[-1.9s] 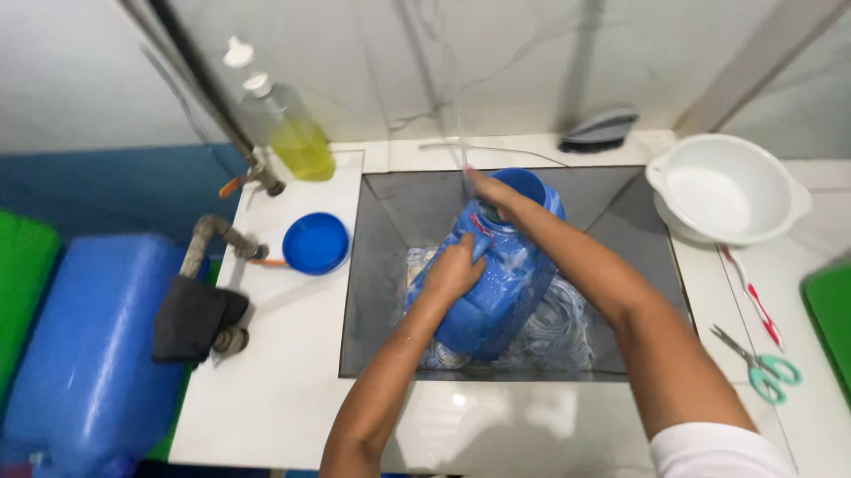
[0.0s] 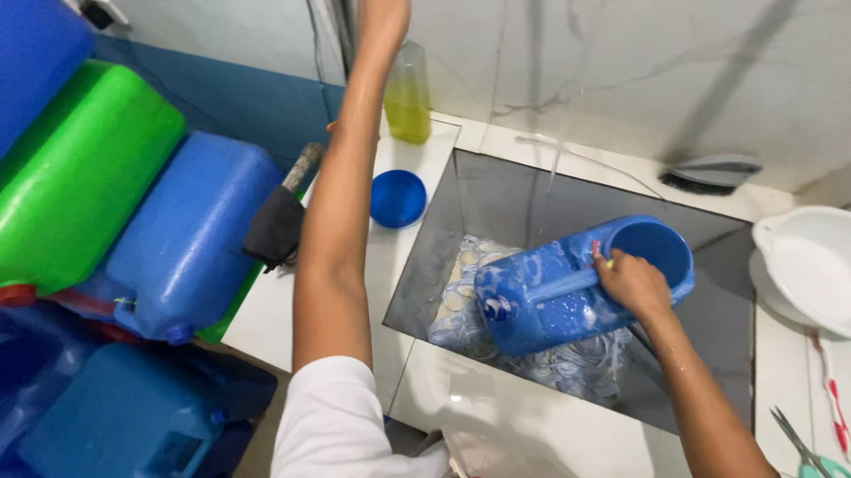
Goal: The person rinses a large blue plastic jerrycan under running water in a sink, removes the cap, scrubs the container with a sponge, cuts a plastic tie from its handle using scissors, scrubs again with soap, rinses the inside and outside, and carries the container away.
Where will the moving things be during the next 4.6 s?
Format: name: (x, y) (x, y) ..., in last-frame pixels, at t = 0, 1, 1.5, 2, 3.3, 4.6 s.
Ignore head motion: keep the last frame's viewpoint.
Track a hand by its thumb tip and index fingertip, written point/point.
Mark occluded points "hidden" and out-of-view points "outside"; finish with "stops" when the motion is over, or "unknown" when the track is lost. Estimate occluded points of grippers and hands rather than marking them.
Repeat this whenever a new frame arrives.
large blue plastic jerrycan: (578, 285) (538, 277) (538, 269) (522, 277) (581, 273) (540, 269)
yellow sponge: (609, 264) (544, 208) (613, 151) (632, 159) stops
right hand: (597, 258)/(610, 267) (521, 167)/(532, 183) (620, 152)/(621, 162) (551, 180)/(544, 183) (559, 154)/(551, 158) (547, 228)/(552, 207)

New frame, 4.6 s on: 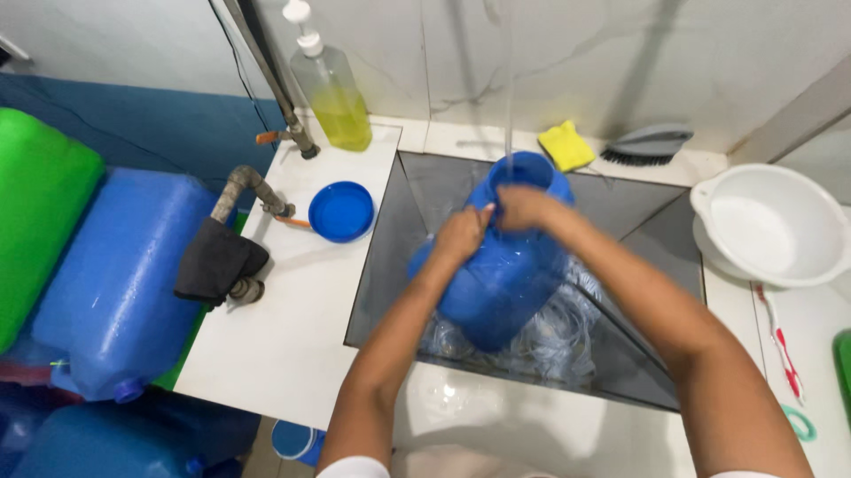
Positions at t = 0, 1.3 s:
large blue plastic jerrycan: (499, 259) (432, 207)
left hand: (496, 208)/(478, 218) (282, 296)/(318, 287)
right hand: (500, 217)/(502, 195) (451, 40)/(493, 28)

